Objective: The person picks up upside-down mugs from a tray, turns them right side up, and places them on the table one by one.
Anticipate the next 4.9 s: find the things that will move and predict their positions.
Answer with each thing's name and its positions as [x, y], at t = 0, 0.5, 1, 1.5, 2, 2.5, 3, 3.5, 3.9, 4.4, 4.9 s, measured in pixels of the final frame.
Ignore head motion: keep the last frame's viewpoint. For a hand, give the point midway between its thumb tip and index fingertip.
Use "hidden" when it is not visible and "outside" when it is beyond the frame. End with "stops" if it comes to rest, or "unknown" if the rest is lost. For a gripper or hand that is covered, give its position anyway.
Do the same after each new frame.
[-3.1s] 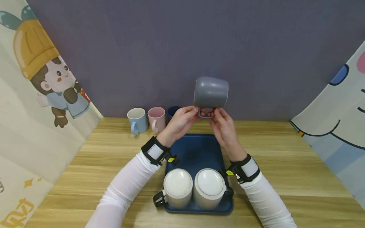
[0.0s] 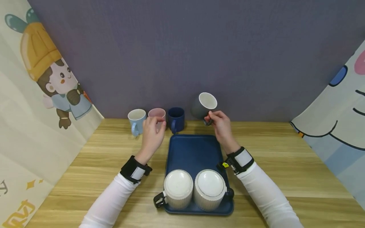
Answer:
gray mug: [204, 105] [201, 109] [199, 112] [198, 116] [196, 118] stops
left hand: [165, 122] [158, 126] [149, 129] [142, 133] [135, 134] [129, 136] [126, 135] [126, 135] [126, 135] [129, 133] [133, 130]
right hand: [212, 113] [207, 116] [204, 118] [202, 120] [200, 121] [199, 122] [198, 123] [197, 123] [197, 124] [202, 122] [206, 130]

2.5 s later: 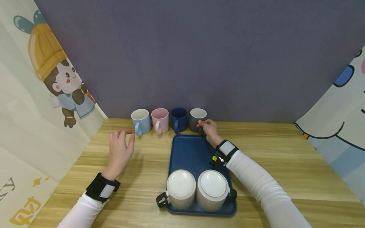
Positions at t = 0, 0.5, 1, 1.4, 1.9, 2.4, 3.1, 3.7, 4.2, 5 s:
left hand: [133, 135] [130, 134] [129, 134] [130, 134] [132, 132] [137, 129] [144, 125] [151, 122] [154, 122] [164, 122]
right hand: [202, 123] [200, 123] [199, 124] [199, 124] [205, 122] [209, 130] [219, 151] [225, 174] [229, 184] [231, 192]

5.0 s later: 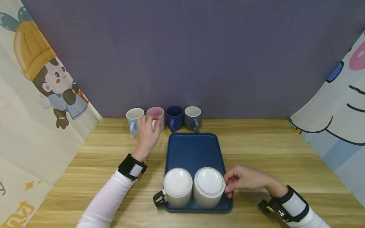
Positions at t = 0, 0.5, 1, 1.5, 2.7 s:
ribbed white mug with black rim: [209, 187] [209, 187] [209, 186] [209, 183] [203, 134]
left hand: [158, 121] [166, 121] [167, 121] [166, 119] [170, 112]
right hand: [228, 193] [229, 192] [227, 190] [228, 185] [223, 138]

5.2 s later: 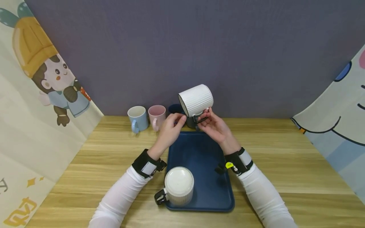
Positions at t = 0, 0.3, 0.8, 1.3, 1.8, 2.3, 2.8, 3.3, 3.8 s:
ribbed white mug with black rim: [196, 100] [194, 98] [192, 97] [188, 100] [186, 102] [187, 105] [186, 103] [183, 104] [181, 106]
left hand: [187, 117] [188, 118] [189, 117] [186, 115] [185, 116] [181, 116] [179, 113] stops
right hand: [211, 109] [208, 108] [205, 109] [199, 112] [196, 113] [195, 116] [192, 117] [189, 118] [188, 120]

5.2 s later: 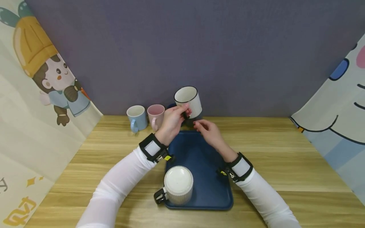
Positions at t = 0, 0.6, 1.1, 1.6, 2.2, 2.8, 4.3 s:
ribbed white mug with black rim: [188, 102] [199, 101] [208, 102] [214, 104] [215, 108] [213, 112] [213, 115]
left hand: [189, 106] [203, 104] [213, 104] [221, 106] [222, 111] [220, 114] [219, 120]
right hand: [196, 123] [219, 125] [230, 128] [241, 133] [253, 135] stops

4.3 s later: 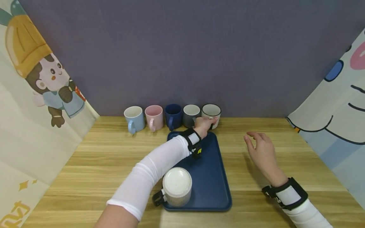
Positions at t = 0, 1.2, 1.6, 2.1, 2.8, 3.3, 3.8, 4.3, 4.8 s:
left hand: [218, 121] [204, 120] [192, 125] [176, 141] [165, 162] [164, 178] [162, 193] [163, 200] [165, 197]
right hand: [249, 136] [243, 135] [241, 135] [236, 134] [230, 133] [227, 133] [223, 133] stops

